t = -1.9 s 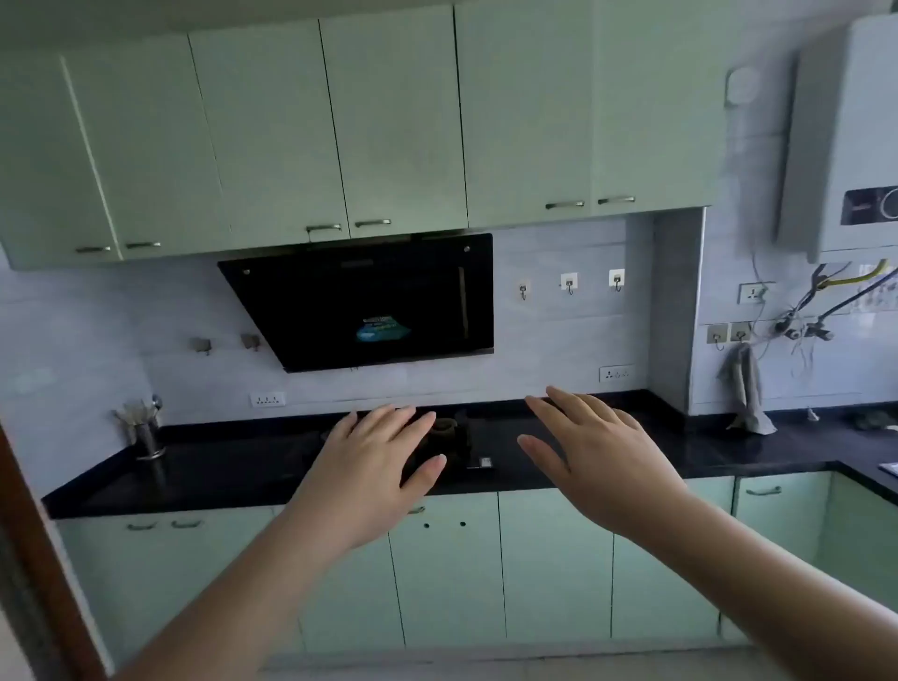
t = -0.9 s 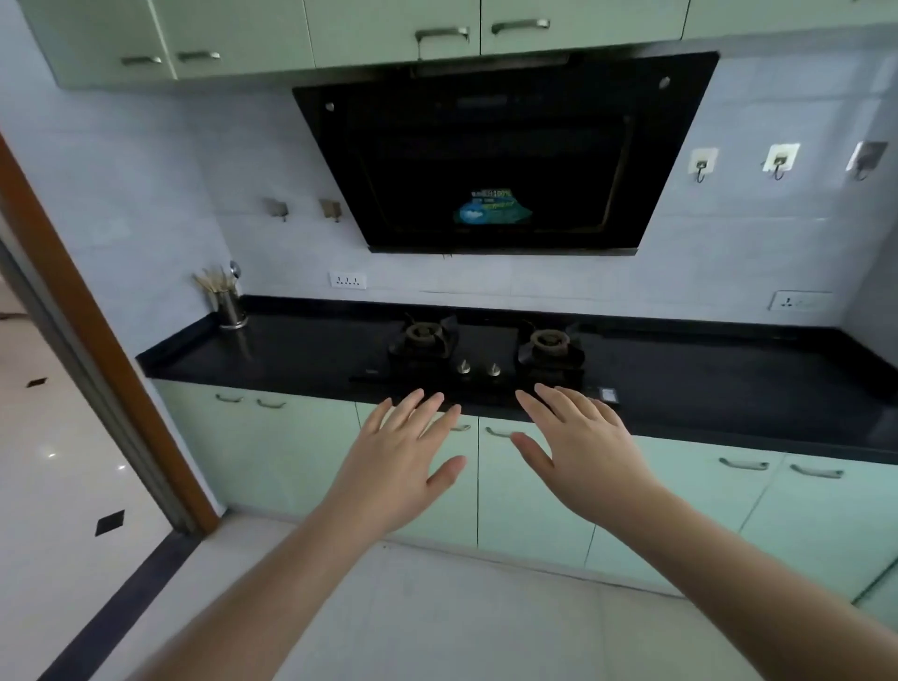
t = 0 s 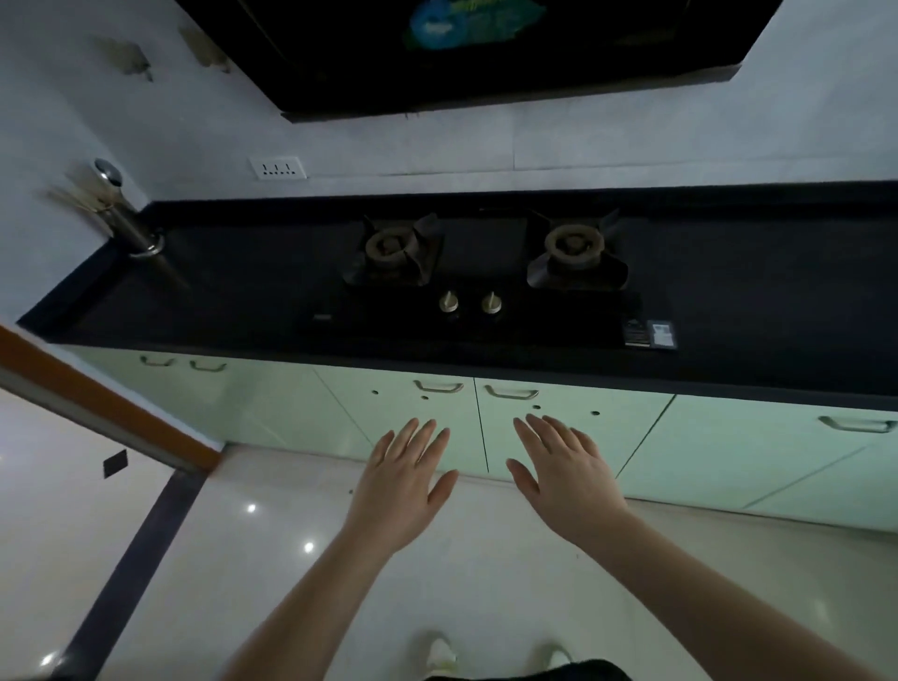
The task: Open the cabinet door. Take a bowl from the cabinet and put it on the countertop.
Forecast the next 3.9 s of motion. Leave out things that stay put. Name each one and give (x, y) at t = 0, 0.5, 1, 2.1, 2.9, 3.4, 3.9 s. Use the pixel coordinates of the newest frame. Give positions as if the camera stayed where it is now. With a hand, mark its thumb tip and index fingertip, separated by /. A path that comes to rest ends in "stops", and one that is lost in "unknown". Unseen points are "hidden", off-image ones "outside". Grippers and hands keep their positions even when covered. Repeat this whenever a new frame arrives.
pale green cabinet door: (407, 418) (407, 418) (407, 418) (399, 439) (374, 448) (370, 447) (364, 455)
pale green cabinet door: (564, 433) (564, 433) (564, 433) (592, 460) (620, 496) (669, 523) (679, 510)
left hand: (454, 470)/(443, 430) (422, 422)/(423, 399) (452, 418)/(450, 394) (432, 451)/(426, 448) (398, 484)/(406, 479) (402, 505)/(397, 488) (387, 512)/(382, 492)
right hand: (509, 460)/(518, 417) (457, 424)/(476, 396) (473, 411)/(490, 389) (474, 445)/(504, 450) (538, 539)/(539, 492) (632, 593)/(652, 561) (529, 517)/(545, 481)

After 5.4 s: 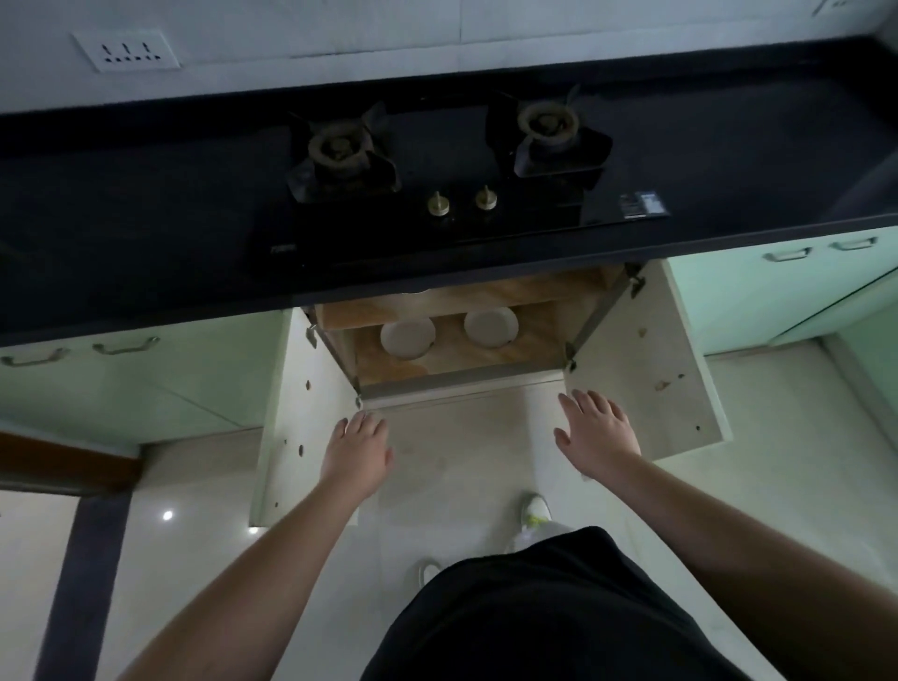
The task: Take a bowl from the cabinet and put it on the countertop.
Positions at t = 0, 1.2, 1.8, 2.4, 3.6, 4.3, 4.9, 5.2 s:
white shallow bowl with red and orange cartoon print: hidden hidden (413, 270) (413, 270) (416, 279) (420, 288) (417, 296) (413, 310)
left hand: (391, 445)/(381, 421) (430, 345)/(412, 324) (428, 323)/(411, 303) (403, 301)/(388, 281) (365, 278)/(374, 284) (371, 279)/(380, 288) (376, 302)/(370, 297) (373, 320)/(373, 312)
right hand: (555, 426)/(564, 391) (461, 331)/(460, 306) (446, 314)/(445, 294) (439, 297)/(442, 276) (465, 264)/(452, 269) (468, 273)/(457, 277) (463, 289)/(455, 286) (455, 297)/(446, 294)

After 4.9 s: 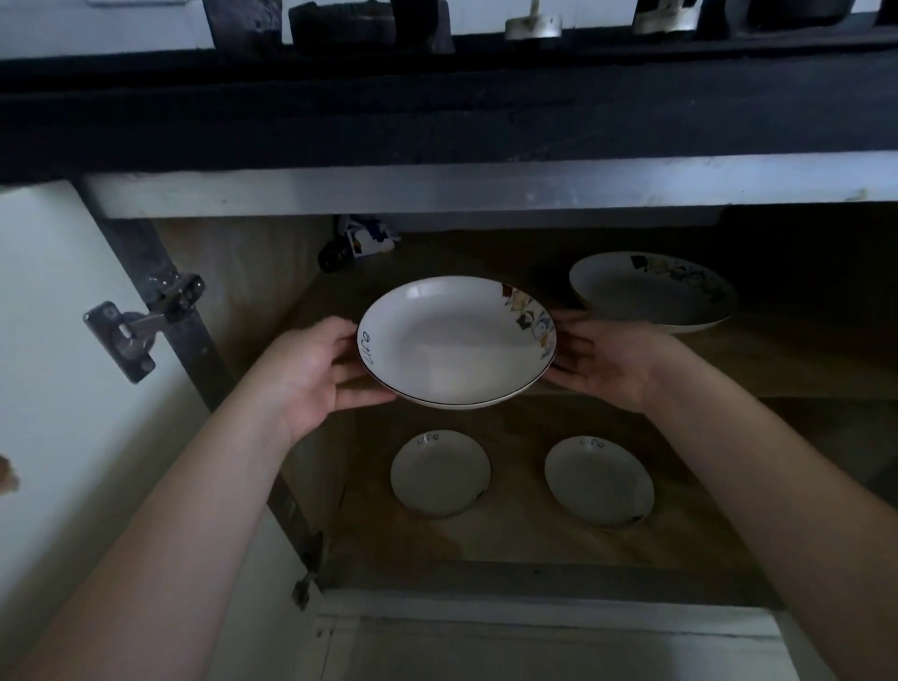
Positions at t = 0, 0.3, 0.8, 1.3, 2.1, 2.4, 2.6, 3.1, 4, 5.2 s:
white shallow bowl with red and orange cartoon print: (456, 341) (439, 362) (437, 485) hidden hidden hidden hidden hidden hidden hidden
left hand: (356, 325)/(355, 327) (340, 365)/(347, 348) (219, 494)/(243, 441) unknown
right hand: (564, 331)/(545, 323) (544, 339)/(523, 333) (633, 460)/(605, 436) unknown

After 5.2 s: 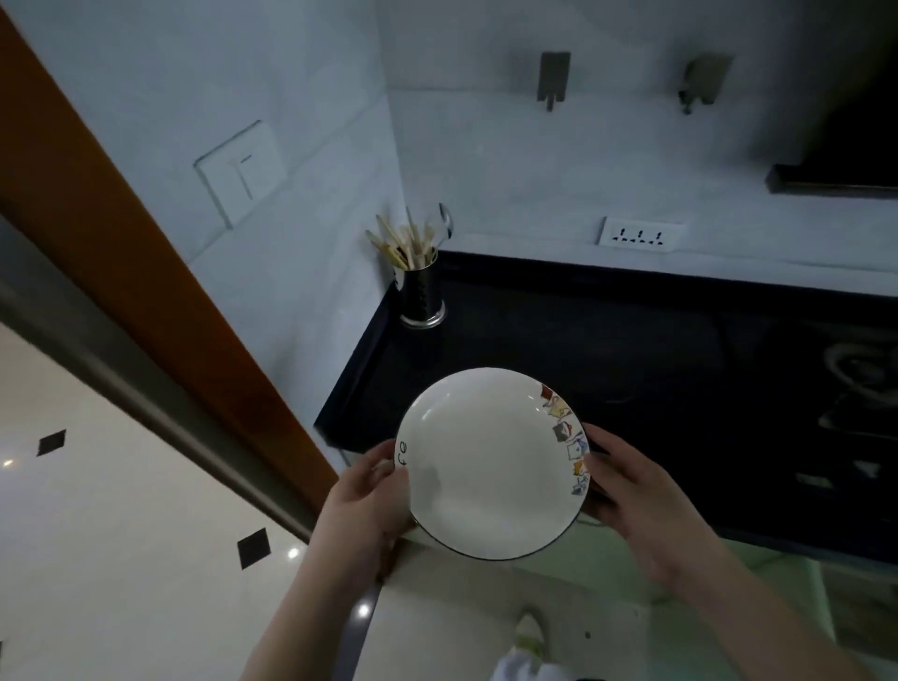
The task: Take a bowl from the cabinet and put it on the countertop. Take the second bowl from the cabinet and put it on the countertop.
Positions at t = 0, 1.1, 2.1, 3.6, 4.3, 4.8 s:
white shallow bowl with red and orange cartoon print: (492, 463) (476, 365) (482, 372) (491, 361) stops
left hand: (420, 470)/(403, 443) (431, 363)/(432, 355) (437, 364)/(440, 356) (481, 367)/(487, 347) (716, 502)/(732, 460) (877, 658)/outside
right hand: (581, 454)/(566, 429) (525, 368)/(528, 360) (527, 380)/(534, 375) (523, 387)/(542, 383) (761, 556)/(793, 535) outside

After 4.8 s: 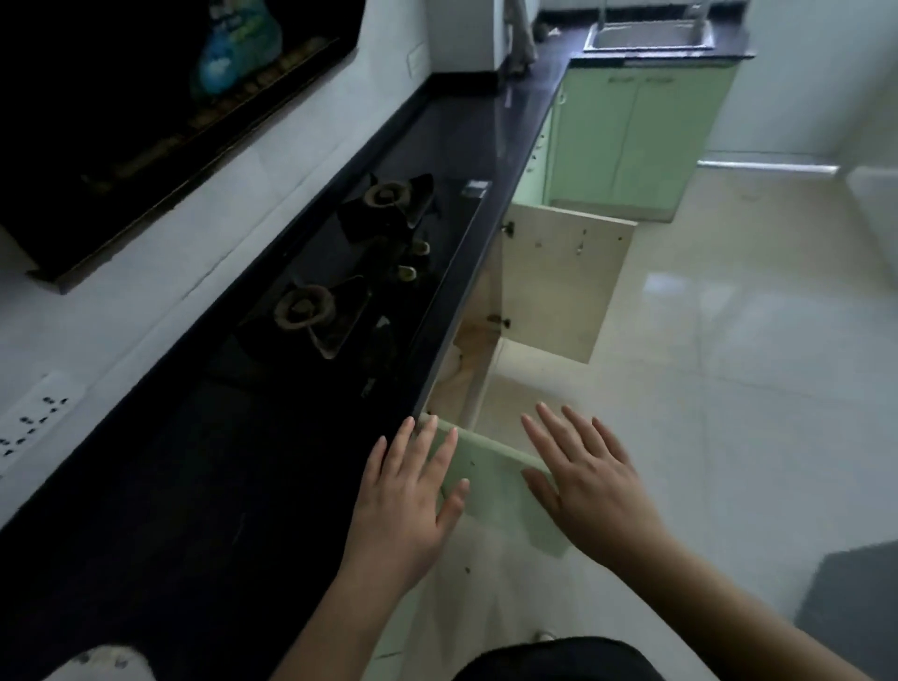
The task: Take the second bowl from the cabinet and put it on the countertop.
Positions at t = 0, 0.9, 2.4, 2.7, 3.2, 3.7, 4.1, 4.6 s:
left hand: (464, 479)/(452, 420) (806, 475)/(811, 416) (763, 256)/(738, 235) (747, 232)/(701, 222) (633, 257)/(586, 257) (584, 254)/(544, 260) (557, 263)/(525, 270) (517, 302)/(491, 308)
right hand: (526, 466)/(526, 416) (882, 515)/(885, 469) (833, 251)/(817, 227) (790, 216)/(763, 196) (662, 225)/(629, 217) (592, 234)/(566, 227) (555, 250)/(533, 248) (517, 287)/(500, 282)

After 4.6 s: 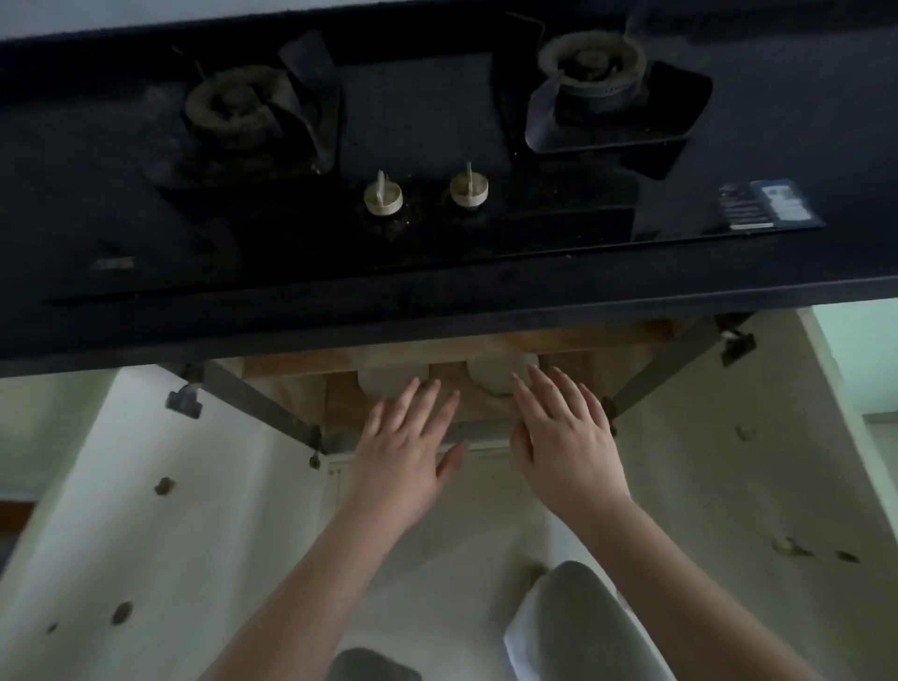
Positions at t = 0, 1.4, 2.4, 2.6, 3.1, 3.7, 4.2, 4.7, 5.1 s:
white shallow bowl with yellow and gray cartoon print: (513, 308) (513, 308) (504, 311) (498, 321) (482, 325) (478, 360) (452, 379) (467, 449) (431, 612)
left hand: (467, 439)/(452, 388) (470, 319)/(467, 297) (477, 316)/(480, 322) (463, 324)/(466, 330) (441, 330)/(440, 323) (425, 358)/(429, 347) (395, 378)/(403, 367) (391, 466)/(406, 450) (298, 625)/(321, 589)
right hand: (519, 422)/(519, 378) (529, 357)/(536, 325) (574, 331)/(564, 325) (579, 322)/(575, 313) (548, 323)/(542, 321) (542, 358)/(537, 354) (510, 369)/(507, 357) (544, 443)/(528, 418) (570, 616)/(542, 565)

